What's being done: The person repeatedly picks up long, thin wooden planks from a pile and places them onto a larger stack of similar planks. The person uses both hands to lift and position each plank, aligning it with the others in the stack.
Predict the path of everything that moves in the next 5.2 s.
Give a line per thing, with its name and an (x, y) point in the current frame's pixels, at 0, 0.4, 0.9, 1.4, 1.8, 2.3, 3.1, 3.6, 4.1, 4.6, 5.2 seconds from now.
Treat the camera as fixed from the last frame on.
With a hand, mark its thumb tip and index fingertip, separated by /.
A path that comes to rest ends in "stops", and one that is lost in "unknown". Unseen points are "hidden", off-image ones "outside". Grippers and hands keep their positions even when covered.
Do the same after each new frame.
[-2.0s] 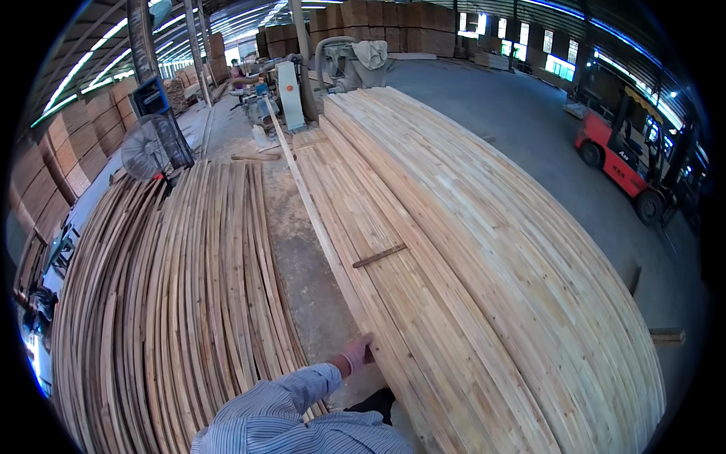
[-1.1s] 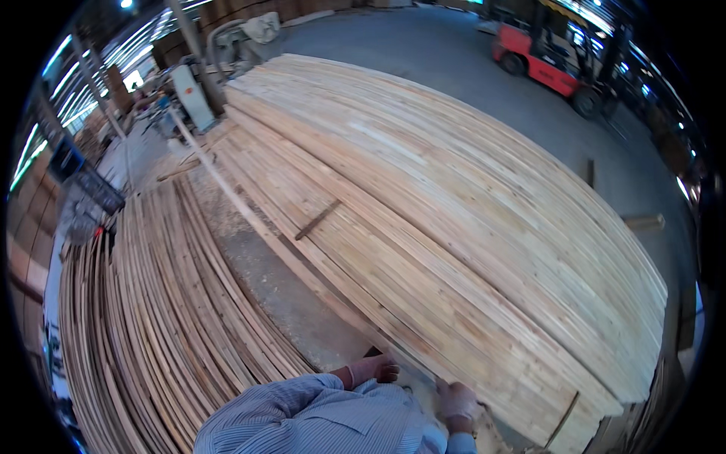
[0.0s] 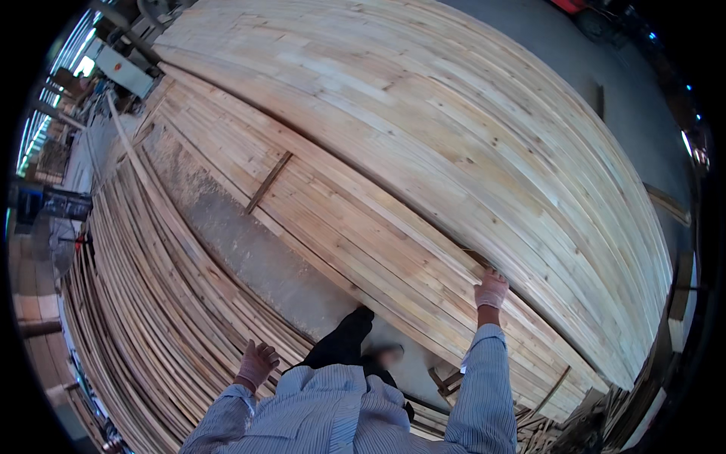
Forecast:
long thin wooden plank: (365, 190) (361, 210) (324, 260) (296, 294) (256, 278) (238, 290) (236, 282) (240, 276) (212, 273) (197, 279) (181, 260)
left hand: (249, 338)/(265, 346) (270, 329)/(280, 334) (312, 330)/(320, 329) (340, 326)/(345, 325) (334, 325)/(340, 324) (301, 325)/(312, 321) (275, 303)/(283, 306) (321, 321)/(332, 321) (271, 308)/(283, 305) (368, 383)/(379, 379) (230, 285)/(245, 283)
right hand: (477, 285)/(491, 270) (479, 303)/(483, 294) (441, 375)/(440, 371) (428, 427)/(430, 417) outside/(462, 440) (446, 427)/(453, 413) (468, 413)/(469, 404) (447, 427)/(459, 415) (442, 432)/(457, 418) (434, 431)/(447, 416) outside/(506, 453)

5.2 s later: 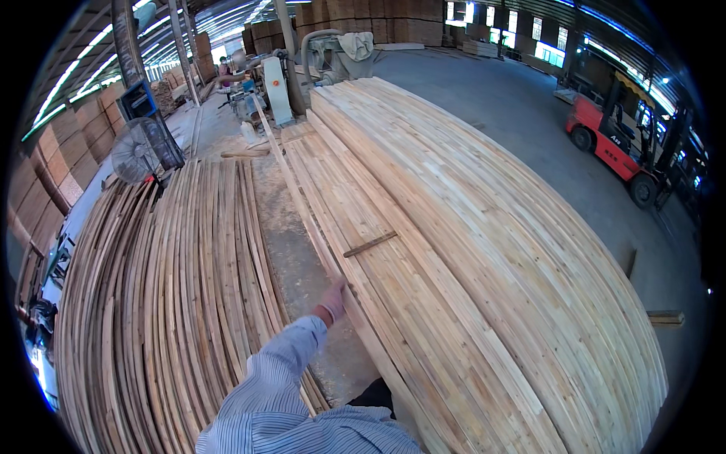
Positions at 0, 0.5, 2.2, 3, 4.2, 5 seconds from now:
long thin wooden plank: (318, 238) (321, 254) (308, 178) (308, 178) hidden hidden
long thin wooden plank: hidden hidden (449, 256) (371, 279) (331, 286) (330, 280)
left hand: (341, 276)/(350, 283) (391, 373)/(403, 381) (322, 352)/(321, 355) (405, 356)/(407, 363) (371, 343)/(371, 344) (392, 368)/(401, 374)
right hand: outside (443, 445)/outside (505, 368)/(510, 365) (422, 429)/(431, 426) (435, 447)/(443, 443) (410, 407)/(415, 405)

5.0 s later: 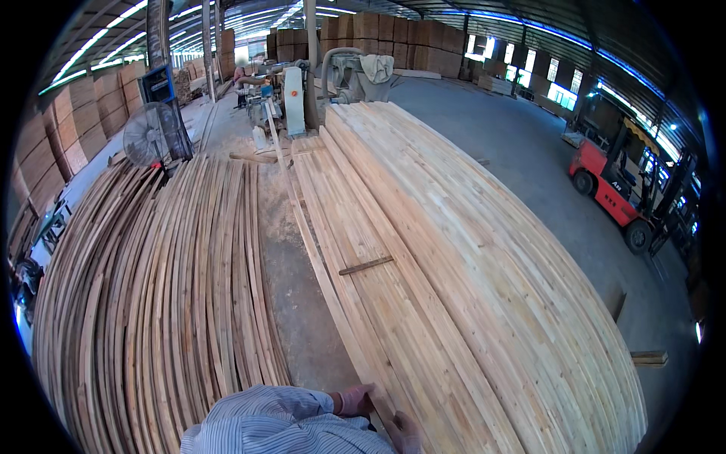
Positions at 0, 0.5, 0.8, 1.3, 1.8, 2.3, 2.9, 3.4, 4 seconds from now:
long thin wooden plank: (328, 293) (322, 283) (322, 278) (330, 283) (334, 262) (344, 276) (327, 240) (319, 216) (319, 216)
left hand: (374, 386)/(383, 393) (349, 338)/(353, 341) (358, 355)/(365, 359) (379, 371)/(388, 377) (362, 313)/(370, 318) (382, 371)/(390, 382) (358, 343)/(370, 350) (316, 316)/(326, 329) (288, 362)/(287, 367)
right hand: (390, 423)/(395, 422) outside outside outside outside outside (402, 443)/(418, 437) (433, 431)/(438, 433) (479, 402)/(491, 397)

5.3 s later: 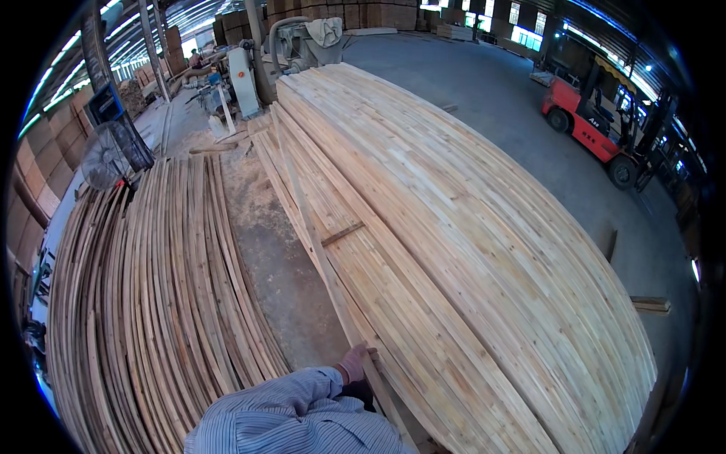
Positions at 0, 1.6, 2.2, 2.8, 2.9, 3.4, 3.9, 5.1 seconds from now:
long thin wooden plank: (331, 286) (317, 321) (377, 390) (333, 343) (306, 306) (289, 271) (282, 243) (272, 232)
left hand: (369, 344)/(375, 352) (337, 357)/(352, 359) (357, 369)/(355, 360) (354, 363)/(361, 363) (344, 347)/(358, 351) (350, 350)/(363, 352) (322, 301)/(331, 301) (333, 328)/(339, 328)
right hand: (408, 437)/(414, 436) (396, 427)/(408, 418) (406, 450)/(427, 443) outside outside outside outside (412, 440)/(421, 433)

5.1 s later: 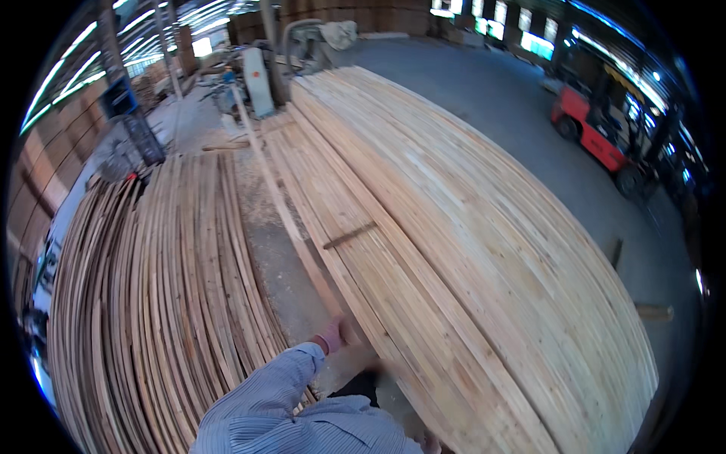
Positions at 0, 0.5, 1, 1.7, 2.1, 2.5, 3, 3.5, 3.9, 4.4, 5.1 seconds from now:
long thin wooden plank: (290, 227) (302, 168) (302, 168) (302, 168) (302, 168) hidden hidden hidden hidden hidden hidden
long thin wooden plank: hidden hidden (440, 296) (415, 347) (409, 388) (407, 404) (354, 305) (341, 292) (316, 280) (311, 263) (322, 292)
left hand: (345, 324)/(351, 324) (307, 342)/(313, 352) (300, 348)/(303, 353) (372, 327)/(374, 339) (393, 327)/(399, 334) (383, 335)/(401, 340) (377, 346)/(384, 356) (378, 357)/(381, 365) (363, 347)/(369, 353) (340, 315)/(355, 323) (381, 375)/(390, 380)
right hand: (418, 436)/(427, 430) (442, 393)/(449, 392) (480, 351)/(488, 347) (438, 386)/(440, 385) (419, 428)/(436, 424) outside outside outside (423, 435)/(434, 430) (404, 411)/(413, 405) (399, 419)/(407, 414)

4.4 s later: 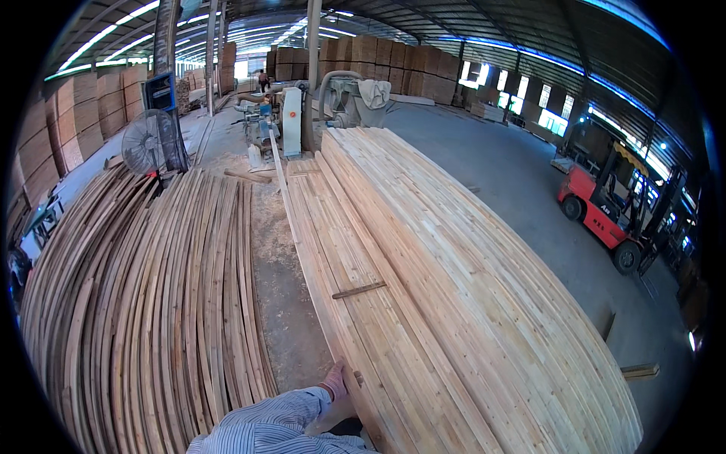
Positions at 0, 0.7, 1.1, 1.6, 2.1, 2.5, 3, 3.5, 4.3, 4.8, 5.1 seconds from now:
long thin wooden plank: (321, 306) (330, 335) (327, 363) (325, 367) (326, 368) (326, 369) (324, 366) (325, 369) (325, 368) (321, 369) (322, 332)
left hand: (340, 359)/(354, 369) (376, 417)/(383, 423) (351, 410)/(355, 422) (344, 405)/(350, 416) (344, 404)/(348, 416) (345, 404)/(349, 416) (345, 403)/(349, 413) (342, 400)/(347, 409) (348, 402)/(348, 409) (352, 412)/(349, 413) (355, 399)/(362, 408)
right hand: (397, 451)/(404, 447) outside outside outside outside outside outside outside outside outside outside

